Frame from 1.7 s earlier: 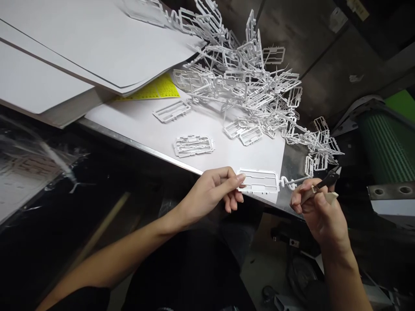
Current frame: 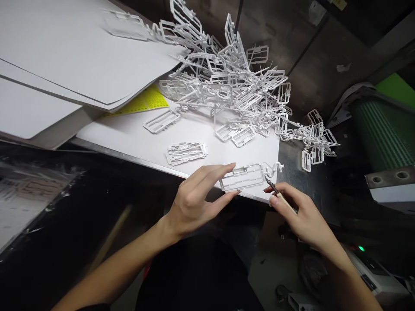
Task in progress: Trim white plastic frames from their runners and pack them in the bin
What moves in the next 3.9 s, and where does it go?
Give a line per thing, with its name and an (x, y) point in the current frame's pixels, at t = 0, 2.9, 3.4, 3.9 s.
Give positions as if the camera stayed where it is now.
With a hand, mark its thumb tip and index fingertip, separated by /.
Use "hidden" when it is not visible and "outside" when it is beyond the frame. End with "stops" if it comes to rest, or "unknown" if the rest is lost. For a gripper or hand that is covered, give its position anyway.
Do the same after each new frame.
small cutters with beige handles: (278, 194) hidden hidden (301, 191)
curly white plastic runner: (274, 168) outside hidden hidden
stack of white plastic frames: (186, 153) hidden hidden (221, 168)
right hand: (269, 196)/(266, 195) outside (379, 222)/(381, 221) (236, 184)/(242, 153)

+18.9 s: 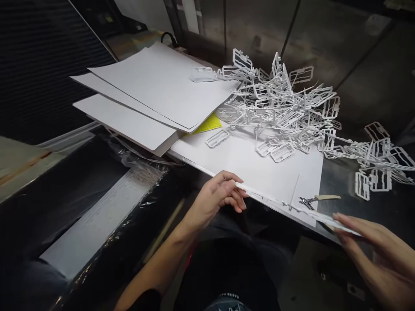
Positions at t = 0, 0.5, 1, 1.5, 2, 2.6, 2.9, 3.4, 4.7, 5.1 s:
small cutters with beige handles: (316, 202) (316, 202) (316, 202) (316, 202) (316, 202) (318, 217) (301, 216) (297, 208) hidden (317, 185)
white plastic frame: (258, 195) (268, 201) (256, 202) (262, 198) (259, 198) (257, 187) (259, 190) (263, 196) (239, 166) (232, 165)
white plastic frame with runner: (336, 224) (358, 232) (352, 233) (330, 210) (324, 203) (312, 168) (324, 172) (331, 182) (293, 169) (293, 169)
left hand: (238, 182)/(241, 183) (245, 198)/(243, 191) (243, 202)/(247, 187) (251, 208)/(252, 184) (250, 205)/(257, 190) (251, 186)/(252, 185) (251, 190)/(253, 188) (255, 195)/(257, 192) (238, 176)/(234, 163) (228, 170)/(222, 164)
right hand: (339, 237)/(341, 225) (351, 234)/(388, 224) (350, 234)/(382, 228) (343, 213)/(348, 199) (342, 208)/(340, 187) (318, 220)/(313, 207) (295, 216)/(288, 209) (291, 211)/(282, 208) unknown

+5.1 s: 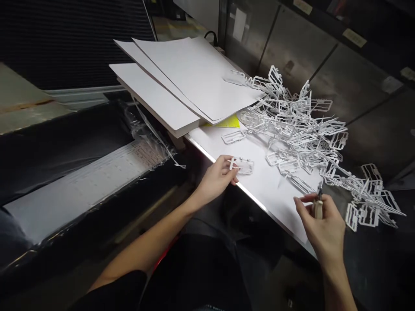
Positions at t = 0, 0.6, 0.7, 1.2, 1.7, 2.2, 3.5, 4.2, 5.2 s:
small cutters with beige handles: (318, 202) (321, 199) (367, 224) (400, 309) (379, 277) (373, 276) (310, 242) stops
white plastic frame with runner: (300, 183) (289, 174) (301, 182) (321, 264) (300, 231) (293, 230) (277, 215) (277, 219) (276, 220)
left hand: (241, 169)/(235, 162) (243, 169)/(239, 159) (250, 175)/(244, 156) (292, 267)/(307, 222) (293, 225)/(284, 234) (286, 217)/(274, 230) (274, 223)/(279, 205) (273, 227)/(280, 208) (273, 226)/(275, 208)
right hand: (293, 197)/(302, 200) (304, 195)/(313, 199) (326, 208)/(340, 217) (337, 274)/(353, 291) (360, 287)/(344, 266) (322, 261)/(334, 261) (310, 253)/(301, 237) (307, 254)/(300, 239) (307, 254)/(301, 239)

